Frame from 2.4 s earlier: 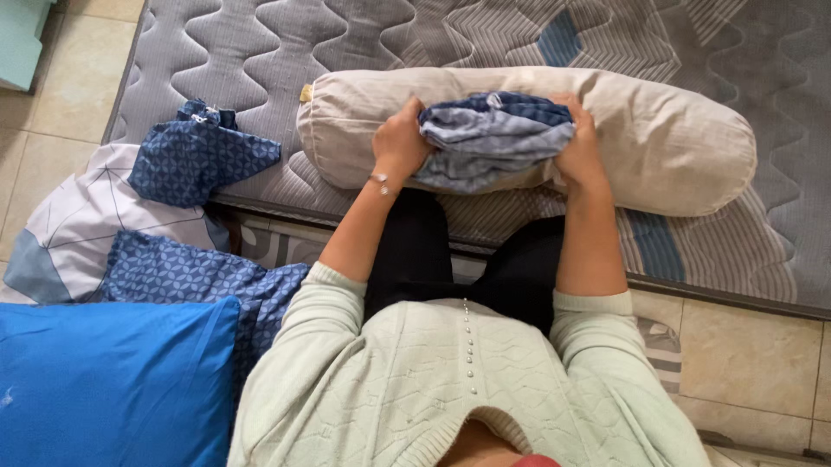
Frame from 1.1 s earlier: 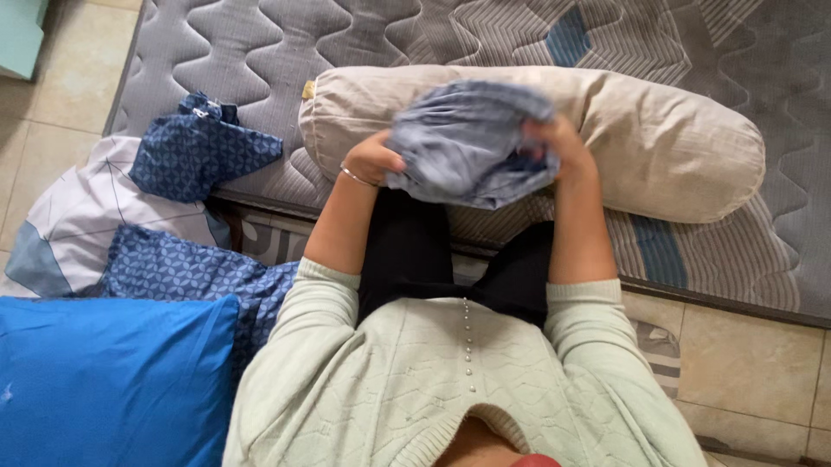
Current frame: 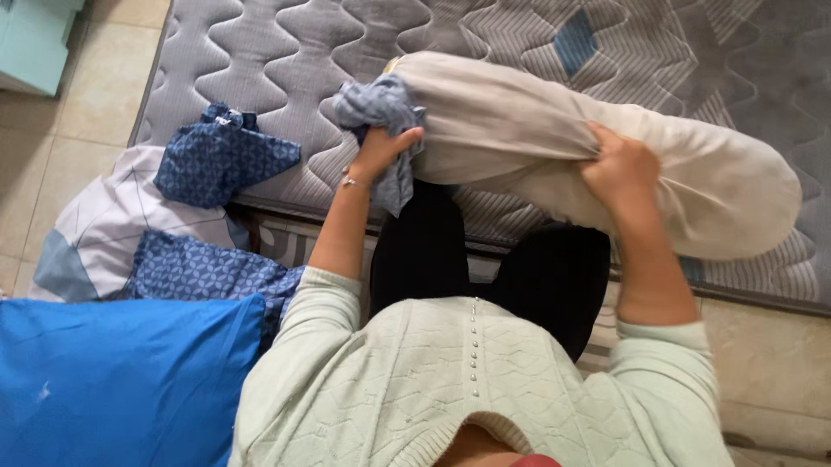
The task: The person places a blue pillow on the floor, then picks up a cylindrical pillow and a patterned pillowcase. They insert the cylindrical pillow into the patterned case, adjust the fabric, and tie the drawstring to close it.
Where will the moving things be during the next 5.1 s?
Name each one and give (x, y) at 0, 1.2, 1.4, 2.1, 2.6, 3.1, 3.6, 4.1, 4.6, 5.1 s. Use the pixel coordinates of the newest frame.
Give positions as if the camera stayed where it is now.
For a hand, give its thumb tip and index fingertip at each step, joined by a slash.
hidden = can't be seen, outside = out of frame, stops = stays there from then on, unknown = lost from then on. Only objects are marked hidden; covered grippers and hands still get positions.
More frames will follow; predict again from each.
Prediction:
beige cylindrical pillow: (591, 153) (545, 242) (537, 249) (535, 260) (527, 256) (525, 262) (534, 260) stops
blue patterned pillowcase: (382, 125) (440, 127) (426, 113) (429, 87) (448, 69) (454, 138) (494, 108) (535, 109) (512, 99) (525, 112)
left hand: (418, 132)/(405, 103) (435, 88)/(447, 95) (404, 64)/(423, 70) (411, 27)/(426, 33) (409, 46)/(440, 54) (461, 193)/(449, 171) (441, 104)/(434, 77) (442, 107)/(455, 98) (438, 144)/(410, 80) (467, 181)/(472, 179)
right hand: (593, 159)/(590, 122) (550, 81)/(585, 70) (522, 124)/(541, 125) (556, 179)/(521, 135) (520, 177)/(500, 123) (477, 156)/(476, 120) (534, 121)/(563, 107) (576, 131)/(626, 95) (573, 116)/(604, 89) (594, 108)/(604, 100)

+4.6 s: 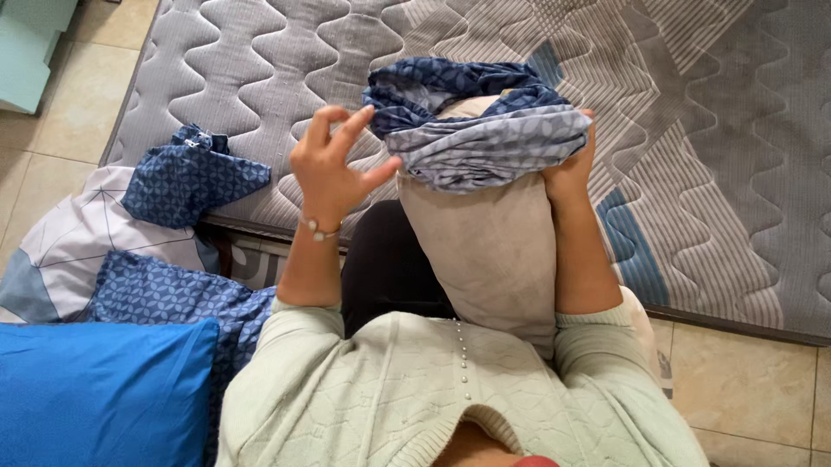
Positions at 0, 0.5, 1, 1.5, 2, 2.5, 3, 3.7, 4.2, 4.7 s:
beige cylindrical pillow: (499, 275) (504, 280) (499, 283) (496, 281) (520, 272) (530, 275) (550, 278) (531, 268) (544, 255) (572, 273)
blue patterned pillowcase: (475, 127) (489, 139) (453, 157) (467, 163) (485, 139) (510, 136) (512, 150) (494, 157) (507, 125) (532, 162)
left hand: (402, 167)/(376, 109) (435, 203)/(438, 201) (408, 106)/(402, 89) (422, 151)/(422, 142) (435, 146)/(457, 141) (442, 151)/(472, 146) (459, 167)/(469, 158) (454, 128)/(450, 114) (443, 161)/(419, 130) (497, 246)/(487, 238)
right hand: (531, 144)/(558, 119) (553, 137)/(562, 130) (506, 164)/(529, 150) (530, 164)/(543, 159) (529, 137)/(547, 104) (561, 139)/(574, 86) (494, 169)/(520, 128) (473, 138)/(483, 134) (502, 86)/(523, 78) (514, 90)/(529, 65)

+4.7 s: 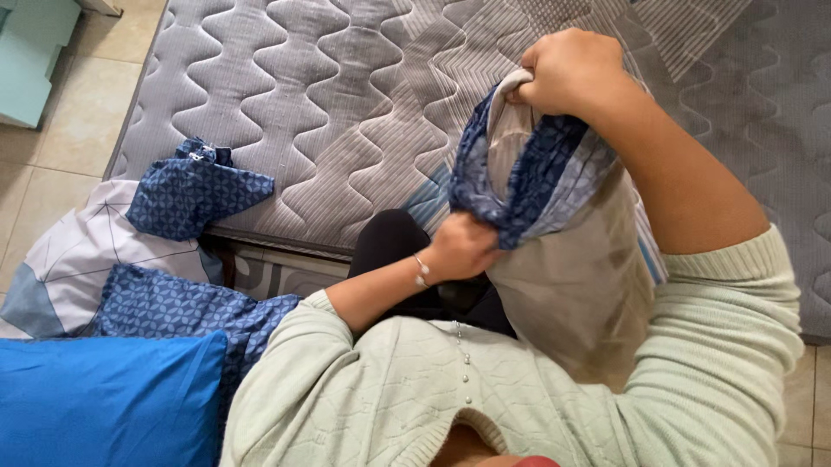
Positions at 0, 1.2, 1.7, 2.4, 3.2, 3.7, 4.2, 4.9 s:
beige cylindrical pillow: (571, 279) (561, 282) (532, 269) (538, 271) (539, 284) (560, 300) (557, 309) (563, 322)
blue patterned pillowcase: (530, 169) (524, 177) (486, 164) (494, 166) (478, 162) (512, 192) (503, 219) (517, 234)
left hand: (496, 253)/(486, 245) (473, 211)/(490, 204) (462, 186)/(441, 158) (464, 167)/(452, 148) (435, 110)/(424, 110) (469, 176)/(452, 162) (459, 230)/(441, 220) (489, 274)/(471, 261)
right hand: (510, 98)/(525, 73) (517, 86)/(553, 80) (464, 95)/(482, 86) (472, 90)/(492, 83) (549, 200)/(543, 186) (564, 111)/(554, 116) (528, 176)/(528, 180) (501, 168)/(498, 175)

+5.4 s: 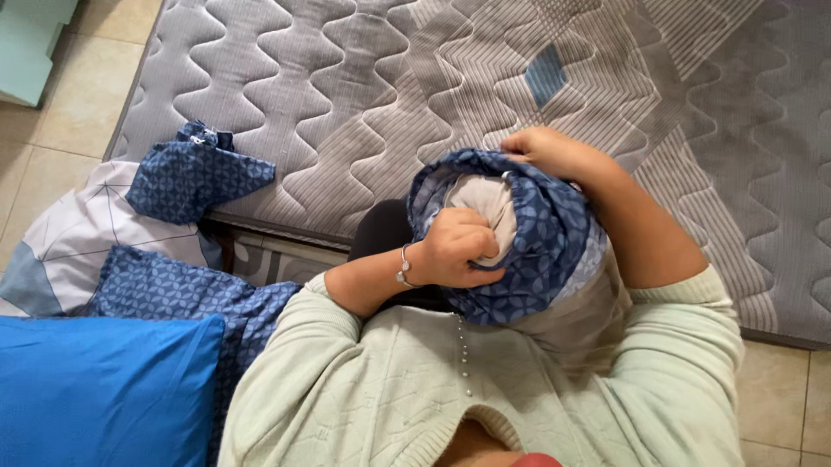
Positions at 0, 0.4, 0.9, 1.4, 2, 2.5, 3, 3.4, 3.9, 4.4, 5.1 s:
beige cylindrical pillow: (569, 324) (560, 321) (566, 318) (550, 298) (558, 278) (558, 252) (550, 223) (592, 198) (588, 217) (585, 214) (603, 209)
blue patterned pillowcase: (522, 236) (529, 235) (508, 245) (513, 173) (502, 161) (506, 133) (489, 85) (457, 76) (469, 117) (476, 106) (488, 113)
left hand: (502, 270)/(484, 257) (489, 257)/(467, 243) (483, 228)/(461, 222) (519, 129)/(498, 122) (502, 86)/(484, 84) (480, 110)/(470, 98) (466, 56)/(458, 71) (447, 24)/(439, 48) (444, 54)/(436, 64) (451, 52)/(438, 68) (422, 22)/(431, 52)
right hand: (511, 165)/(512, 165) (539, 180)/(535, 183) (563, 208)/(572, 212) (490, 276)/(500, 248) (513, 255)/(514, 246) (473, 190)/(479, 186) (442, 159)/(447, 127) (453, 110)/(451, 97) (484, 193)/(497, 192) (434, 168)/(440, 157) (503, 187)/(505, 182)

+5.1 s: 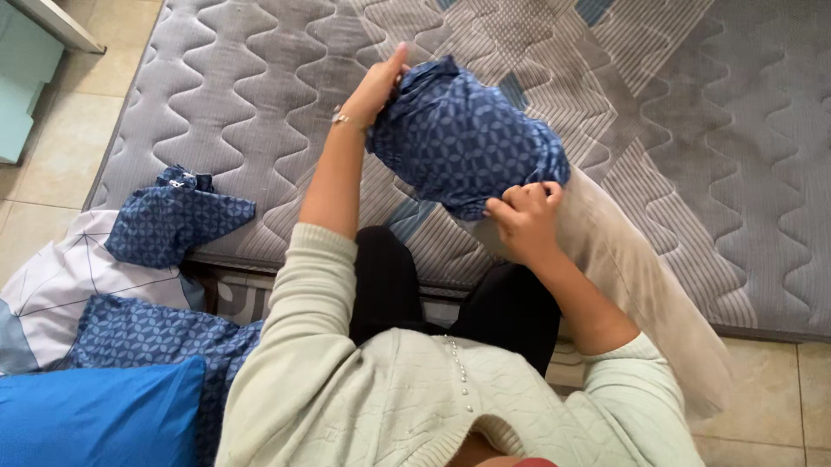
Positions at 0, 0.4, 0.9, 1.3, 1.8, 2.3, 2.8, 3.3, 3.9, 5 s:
beige cylindrical pillow: (584, 227) (587, 237) (583, 232) (584, 227) (576, 239) (566, 249) (576, 249) (573, 245) (564, 244) (572, 231)
blue patterned pillowcase: (467, 140) (478, 135) (480, 121) (487, 135) (461, 144) (466, 172) (463, 169) (462, 178) (448, 166) (466, 159)
left hand: (399, 58)/(410, 85) (423, 141)/(416, 97) (417, 99)/(421, 100) (416, 66)/(422, 71) (403, 89)/(410, 92) (385, 107)/(392, 105) (389, 135)/(403, 121) (418, 130)/(416, 127) (389, 74)/(384, 92) (397, 58)/(406, 75)
right hand: (486, 211)/(488, 207) (481, 212)/(481, 204) (463, 203)/(464, 192) (493, 247)/(498, 248) (501, 182)/(525, 172) (530, 230)/(555, 238) (482, 197)/(503, 193) (473, 208)/(479, 201) (498, 229)/(527, 231) (489, 263)/(486, 251)

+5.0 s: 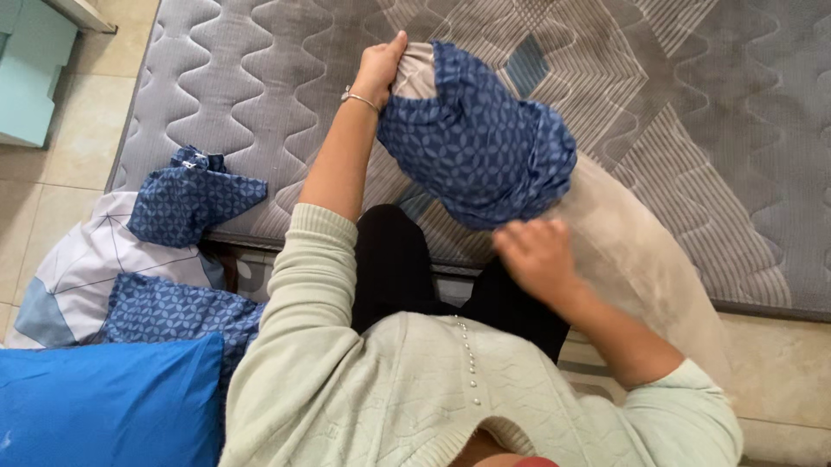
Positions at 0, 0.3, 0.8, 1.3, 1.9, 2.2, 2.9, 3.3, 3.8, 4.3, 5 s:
beige cylindrical pillow: (591, 214) (592, 215) (611, 209) (609, 203) (602, 210) (599, 216) (597, 219) (597, 221) (602, 215) stops
blue patterned pillowcase: (478, 140) (482, 130) (520, 101) (457, 112) (457, 130) (458, 156) (451, 147) (449, 154) (455, 143) (454, 144) (480, 150)
left hand: (404, 36)/(414, 54) (402, 37)/(413, 56) (438, 95)/(441, 70) (389, 85)/(391, 92) (380, 85)/(385, 95) (375, 99)/(379, 105) (374, 116)/(380, 123) (374, 121)/(383, 127) (369, 119)/(385, 131) (393, 137)/(396, 126) (386, 107)/(390, 109)
right hand: (501, 250)/(497, 238) (468, 218)/(454, 203) (578, 173)/(570, 164) (478, 172)/(479, 150) (468, 234)/(466, 213) (496, 248)/(487, 244) (456, 217)/(453, 212) (457, 221)/(452, 216) (459, 193)/(463, 191) (455, 198)/(453, 194) (498, 223)/(502, 226)

